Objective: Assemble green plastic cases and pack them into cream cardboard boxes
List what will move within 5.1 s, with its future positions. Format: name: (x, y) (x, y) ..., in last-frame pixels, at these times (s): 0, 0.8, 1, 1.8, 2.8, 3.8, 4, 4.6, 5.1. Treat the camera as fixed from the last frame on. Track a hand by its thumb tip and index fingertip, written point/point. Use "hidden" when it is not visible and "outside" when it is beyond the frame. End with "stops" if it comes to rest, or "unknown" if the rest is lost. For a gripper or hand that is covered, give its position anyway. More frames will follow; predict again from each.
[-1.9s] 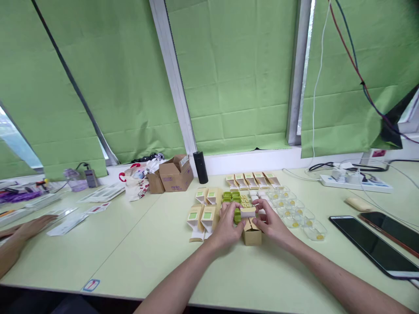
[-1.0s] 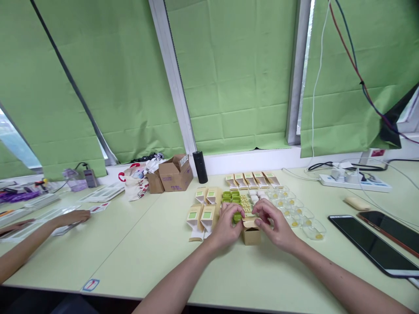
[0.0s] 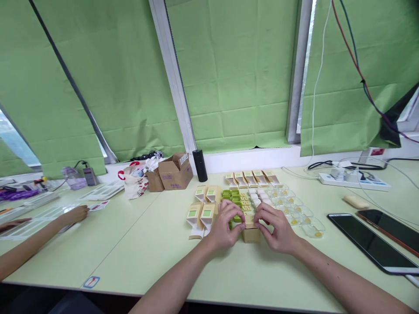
cream cardboard box: (251, 230) (251, 230) (251, 229) (251, 229) (255, 227) (255, 226) (256, 226) (230, 171) (219, 172)
left hand: (245, 225)/(244, 224) (242, 226)/(243, 229) (243, 228)/(242, 230) (244, 226)/(245, 229) (234, 220)/(248, 215) (254, 231)/(257, 210) (255, 233)/(262, 214) (227, 178)/(232, 165) (222, 173)/(220, 168)
right hand: (258, 223)/(257, 226) (258, 224)/(259, 229) (259, 226)/(260, 231) (259, 229)/(261, 233) (267, 230)/(250, 213) (273, 213)/(261, 202) (274, 212)/(262, 202) (271, 212)/(259, 200) (267, 212)/(256, 203)

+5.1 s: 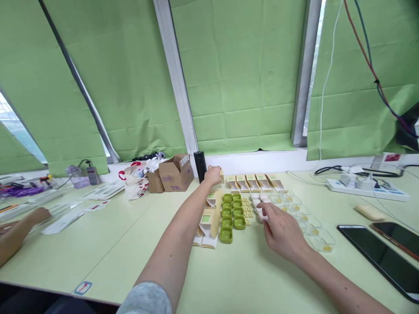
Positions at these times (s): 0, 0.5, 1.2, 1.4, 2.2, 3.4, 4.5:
green plastic case: (226, 235) (226, 235) (226, 235) (226, 235) (226, 235) (233, 240) (248, 218)
left hand: (223, 177)/(221, 171) (218, 184)/(220, 177) unknown
right hand: (270, 222)/(259, 211) (268, 224)/(256, 212) (265, 229)/(252, 217) (264, 233)/(250, 222) (256, 241)/(252, 246) (253, 243)/(248, 241) (255, 225)/(252, 211)

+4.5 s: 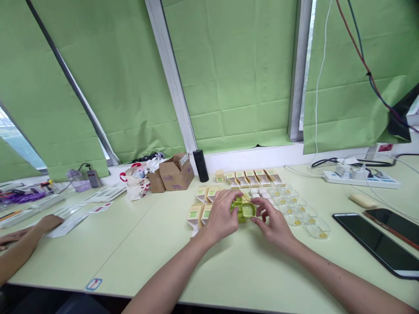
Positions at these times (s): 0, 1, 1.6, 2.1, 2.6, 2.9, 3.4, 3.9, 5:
green plastic case: (247, 210) (247, 204) (246, 203) (244, 208) (235, 200) (235, 199) (235, 200) (239, 203) (241, 204)
small yellow ring clip: hidden hidden hidden hidden hidden hidden (250, 213) (250, 202) (252, 203)
left hand: (235, 210)/(243, 198) (243, 205)/(241, 200) (238, 206)/(239, 202) (238, 215)/(249, 201) (239, 208)/(234, 193) (240, 206)/(233, 192) (240, 207)/(232, 193) (242, 210)/(237, 196) (243, 213)/(238, 198)
right hand: (254, 217)/(252, 204) (253, 214)/(251, 199) (247, 210)/(245, 197) (248, 210)/(244, 199) (252, 221)/(248, 225) (255, 222)/(252, 229) (255, 213)/(249, 217) (252, 202)/(250, 201) (251, 205)/(253, 202)

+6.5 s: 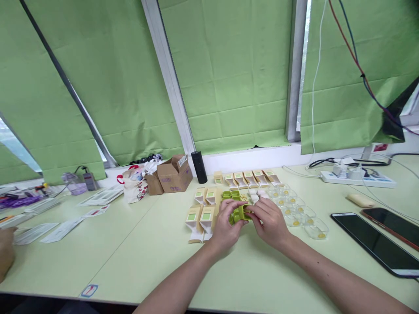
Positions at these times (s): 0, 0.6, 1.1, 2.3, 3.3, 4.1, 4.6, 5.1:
green plastic case: (242, 212) (243, 213) (243, 210) (244, 208) (244, 209) (244, 209) (245, 208) (247, 205)
left hand: (244, 221)/(246, 204) (245, 221)/(247, 205) (243, 220)/(243, 202) (239, 210)/(238, 210) (238, 210)/(238, 213) (238, 209)/(237, 213) (239, 207)/(237, 212) (232, 206)/(232, 206)
right hand: (251, 210)/(245, 213) (250, 211)/(245, 216) (252, 216)/(242, 208) (250, 214)/(245, 201) (250, 215)/(245, 203) (250, 214)/(245, 203) (250, 214)/(246, 202) (252, 211)/(248, 198)

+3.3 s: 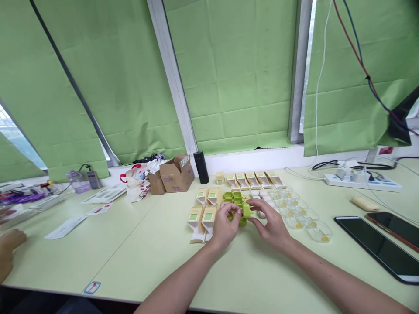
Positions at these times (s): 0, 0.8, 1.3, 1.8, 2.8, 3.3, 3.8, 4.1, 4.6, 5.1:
left hand: (241, 211)/(240, 214) (241, 209)/(240, 214) (242, 208)/(239, 213) (234, 206)/(235, 207) (242, 217)/(244, 203) stops
right hand: (253, 216)/(247, 204) (252, 215)/(248, 204) (253, 215)/(249, 202) (255, 212)/(251, 199) (255, 215)/(244, 209) (254, 215)/(245, 211) (255, 215)/(244, 210) (254, 215)/(244, 211) (253, 215)/(245, 208) (257, 206)/(254, 210)

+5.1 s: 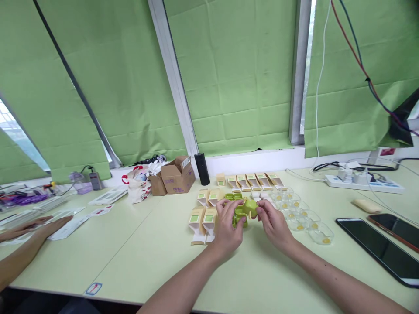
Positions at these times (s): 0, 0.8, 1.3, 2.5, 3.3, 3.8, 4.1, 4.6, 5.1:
green plastic case: (249, 208) (240, 208) (238, 205) (238, 206) (239, 207) (240, 208) (242, 210) (244, 213) (246, 213)
white rounded plastic insert: hidden (277, 222) (276, 222) (254, 208) (256, 209) (252, 206) (252, 210) stops
left hand: (243, 216)/(243, 202) (242, 215)/(239, 200) (244, 212)/(235, 198) (244, 216)/(235, 200) (245, 216)/(236, 201) (244, 216)/(236, 202) (247, 219)/(241, 204) (248, 222)/(243, 206) (249, 223)/(243, 208)
right hand: (257, 207)/(255, 211) (270, 201)/(268, 204) (281, 218)/(276, 216) (257, 211)/(255, 204) (254, 213)/(252, 204) (255, 210)/(251, 203) (253, 211)/(250, 209) (253, 211)/(250, 212) (250, 211)/(249, 213)

